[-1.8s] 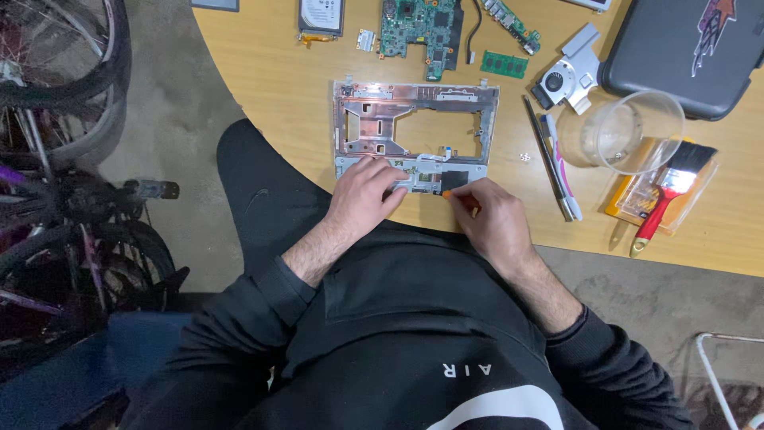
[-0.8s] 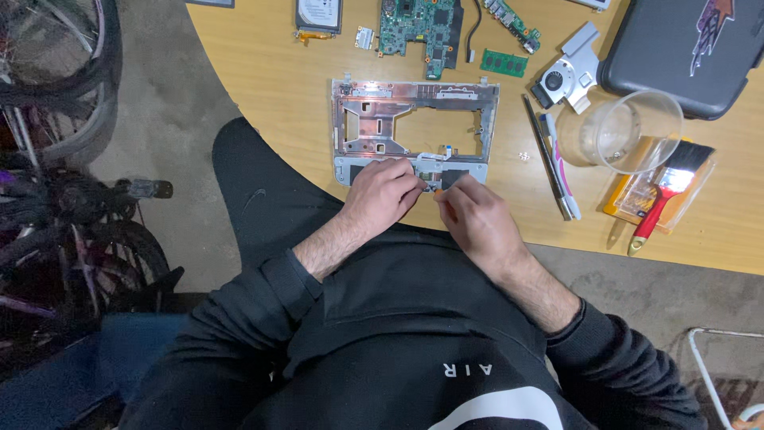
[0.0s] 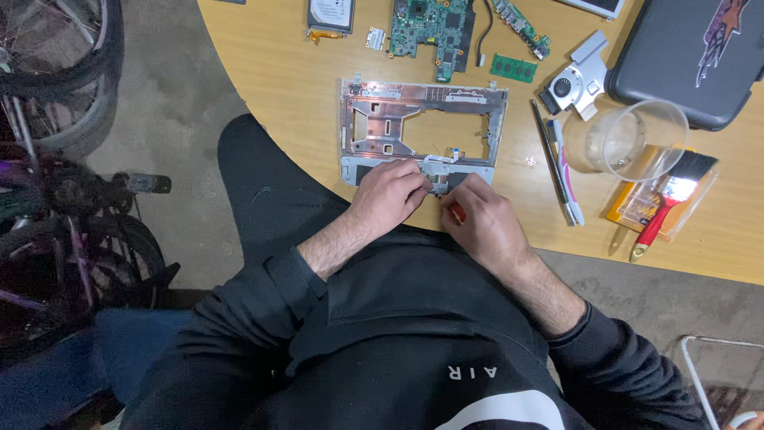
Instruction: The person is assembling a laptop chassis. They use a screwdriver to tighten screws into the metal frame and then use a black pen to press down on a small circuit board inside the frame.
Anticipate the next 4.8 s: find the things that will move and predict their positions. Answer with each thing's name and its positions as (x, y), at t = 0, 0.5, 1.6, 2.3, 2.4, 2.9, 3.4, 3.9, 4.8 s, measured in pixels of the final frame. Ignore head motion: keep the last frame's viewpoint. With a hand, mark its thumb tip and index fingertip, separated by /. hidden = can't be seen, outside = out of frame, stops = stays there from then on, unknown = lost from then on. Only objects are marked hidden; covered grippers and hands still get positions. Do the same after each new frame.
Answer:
orange-handled screwdriver: (456, 210) (448, 202) (477, 206) (544, 204) (540, 203) (542, 202) (539, 214) (543, 217) (426, 200)
left hand: (425, 190)/(423, 188) (426, 190)/(424, 188) (425, 190)/(424, 184) (484, 178)/(482, 177) (498, 177)/(496, 176) (524, 167)/(528, 163) (536, 160)/(534, 163) (518, 184)/(518, 183) (382, 194)/(378, 186)
right hand: (445, 210)/(447, 202) (443, 208)/(446, 183) (466, 204)/(471, 198) (534, 195)/(539, 191) (534, 196)/(538, 187) (536, 195)/(540, 190) (534, 208)/(541, 205) (532, 209)/(537, 201) (413, 202)/(411, 200)

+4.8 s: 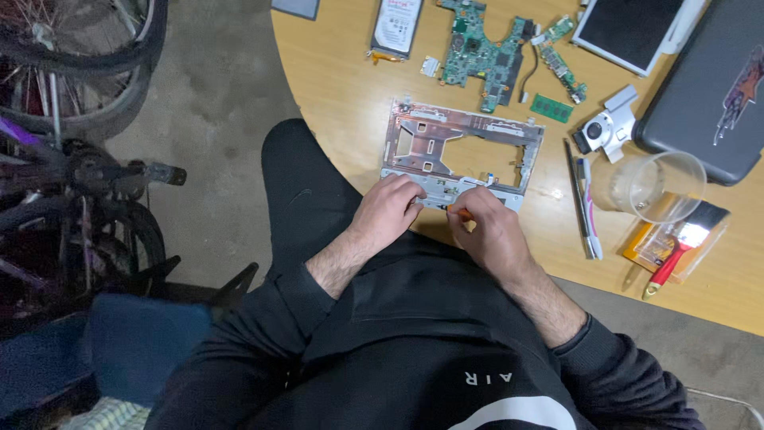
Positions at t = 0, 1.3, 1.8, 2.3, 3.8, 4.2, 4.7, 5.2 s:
orange-handled screwdriver: (466, 216) hidden hidden hidden (509, 224) (558, 232) stops
left hand: (420, 207)/(419, 198) (420, 204)/(414, 200) (419, 204)/(416, 201) (421, 204)/(415, 199) (422, 203)/(424, 197) (506, 205)/(505, 201) (557, 202)/(559, 195) (569, 194)/(559, 194)
right hand: (452, 216)/(453, 214) (422, 204)/(423, 198) (430, 207)/(427, 195) (422, 208)/(431, 194) (499, 220)/(502, 210) (547, 224)/(553, 217) (553, 223)/(559, 216) (554, 226)/(560, 220)

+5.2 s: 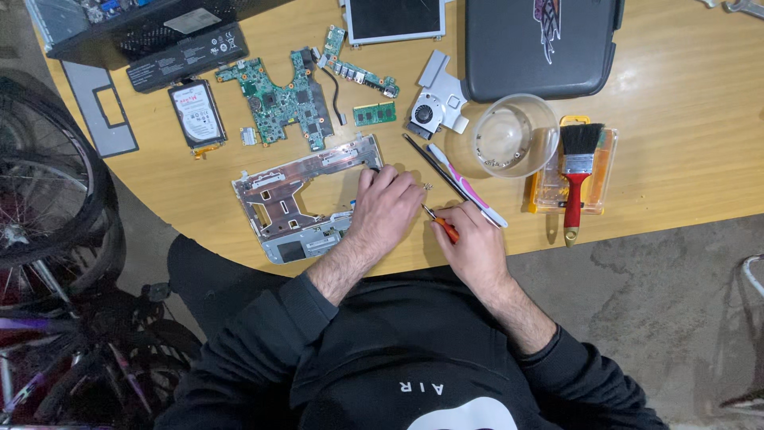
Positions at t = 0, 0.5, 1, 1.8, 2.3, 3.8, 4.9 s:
orange-handled screwdriver: (445, 227) (449, 231) (379, 244) hidden hidden hidden (337, 263)
left hand: (425, 193)/(416, 197) (377, 192)/(378, 192) (311, 258)/(307, 252) (323, 259)/(317, 249) stops
right hand: (435, 224)/(437, 216) (433, 230)/(437, 224) (368, 248)/(369, 239) (334, 263)/(328, 260) (324, 261)/(312, 247) (335, 263)/(325, 255) (339, 267)/(329, 263)

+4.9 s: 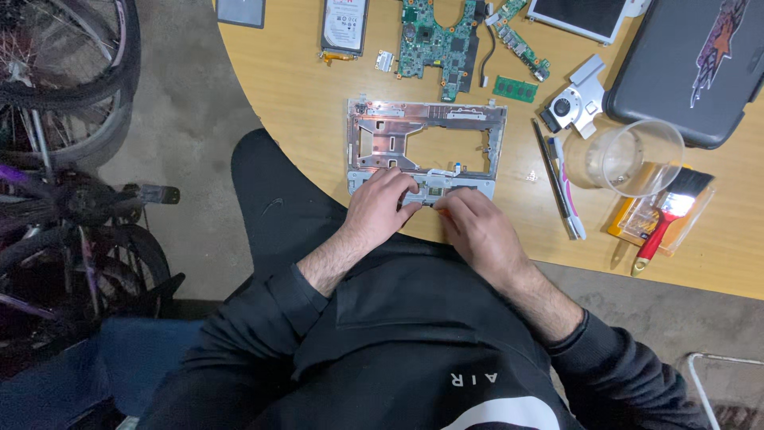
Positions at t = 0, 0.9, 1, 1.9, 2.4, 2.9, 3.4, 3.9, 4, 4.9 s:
orange-handled screwdriver: (443, 211) (550, 212) (554, 212) (546, 223) (546, 225) (442, 204) (430, 207) hidden hidden hidden
left hand: (418, 208)/(413, 193) (499, 194)/(490, 193) (516, 194)/(507, 189) (542, 174)/(536, 173) (452, 155)/(458, 157) (390, 194)/(390, 189) (402, 204)/(398, 199) stops
right hand: (441, 216)/(438, 208) (542, 199)/(543, 198) (542, 197)/(545, 197) (537, 210)/(540, 210) (534, 215)/(537, 213) (434, 207)/(429, 195) (425, 213)/(418, 200) (420, 216)/(410, 208) (425, 211)/(419, 206) (410, 209)/(406, 198)

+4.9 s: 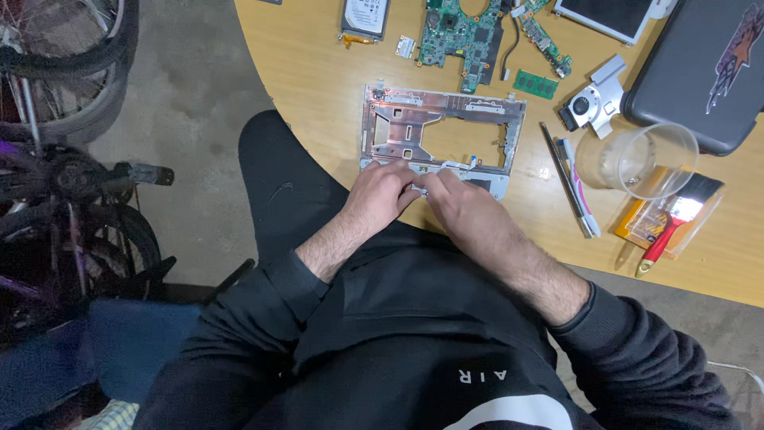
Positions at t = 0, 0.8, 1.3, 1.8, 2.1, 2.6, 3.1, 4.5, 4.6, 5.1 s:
orange-handled screwdriver: hidden hidden hidden hidden hidden (442, 201) (529, 224) (562, 203) stops
left hand: (418, 193)/(417, 187) (418, 193)/(417, 188) (419, 193)/(418, 186) (419, 195)/(417, 186) (419, 195)/(418, 186) (419, 194)/(417, 186) (425, 193)/(427, 191) (548, 178)/(549, 173) stops
right hand: (431, 199)/(428, 187) (434, 205)/(428, 196) (437, 201)/(440, 189) (440, 200)/(430, 188) (441, 201)/(435, 192) (444, 207)/(441, 195) (513, 221)/(518, 212) (557, 206)/(559, 192) stops

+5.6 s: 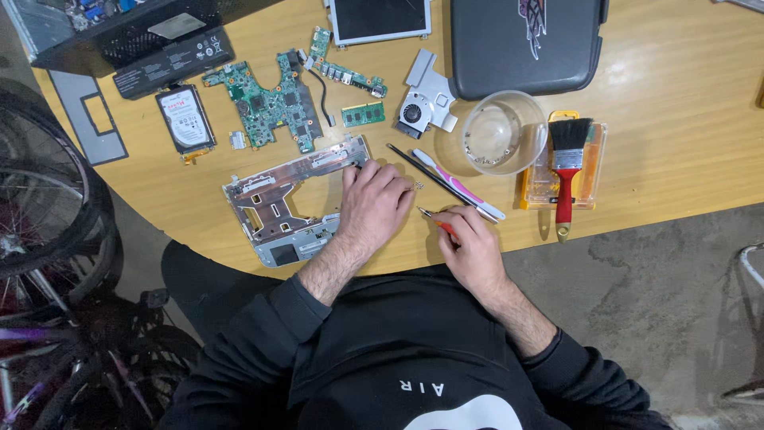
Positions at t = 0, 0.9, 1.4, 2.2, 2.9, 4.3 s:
orange-handled screwdriver: (444, 226) (436, 243) (375, 208) (353, 182) (402, 205) (410, 220)
long grey metal bracket plate with black pads: (321, 238) (321, 238) (322, 239) (318, 240) (322, 239) (331, 253)
left hand: (413, 191)/(410, 189) (324, 259)/(317, 262) (314, 257)/(306, 239) (315, 257)/(300, 234) (314, 258)/(301, 236) (323, 273)/(313, 251)
right hand: (441, 226)/(434, 218) (417, 246)/(425, 238) (368, 205)/(374, 196) (341, 196)/(349, 179) (381, 224)/(389, 204) (382, 234)/(400, 221)

